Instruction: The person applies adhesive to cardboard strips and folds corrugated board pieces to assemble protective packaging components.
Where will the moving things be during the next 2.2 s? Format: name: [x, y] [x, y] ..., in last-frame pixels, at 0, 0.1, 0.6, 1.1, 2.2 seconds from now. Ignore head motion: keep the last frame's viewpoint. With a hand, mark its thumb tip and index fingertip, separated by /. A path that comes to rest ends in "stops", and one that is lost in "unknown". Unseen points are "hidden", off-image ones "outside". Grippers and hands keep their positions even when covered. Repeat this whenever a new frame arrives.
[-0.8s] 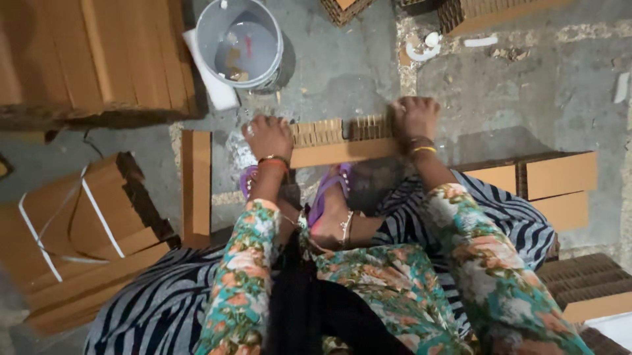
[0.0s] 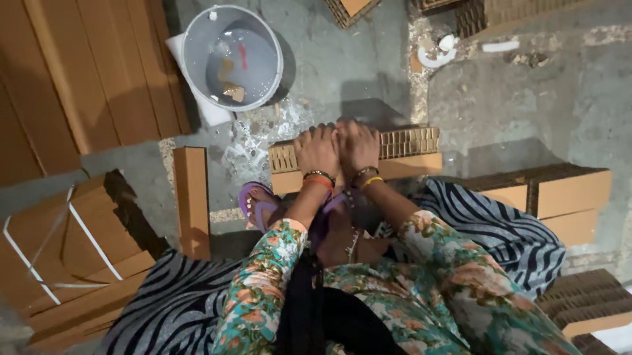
left hand: [335, 132]/[329, 128] [334, 134]/[330, 131] [282, 145]/[271, 139] [274, 142]/[271, 140] [243, 122]/[251, 124]
right hand: [337, 131]/[341, 129] [337, 134]/[340, 130] [396, 135]/[401, 126] [417, 121]/[419, 122] [454, 114]/[430, 122]

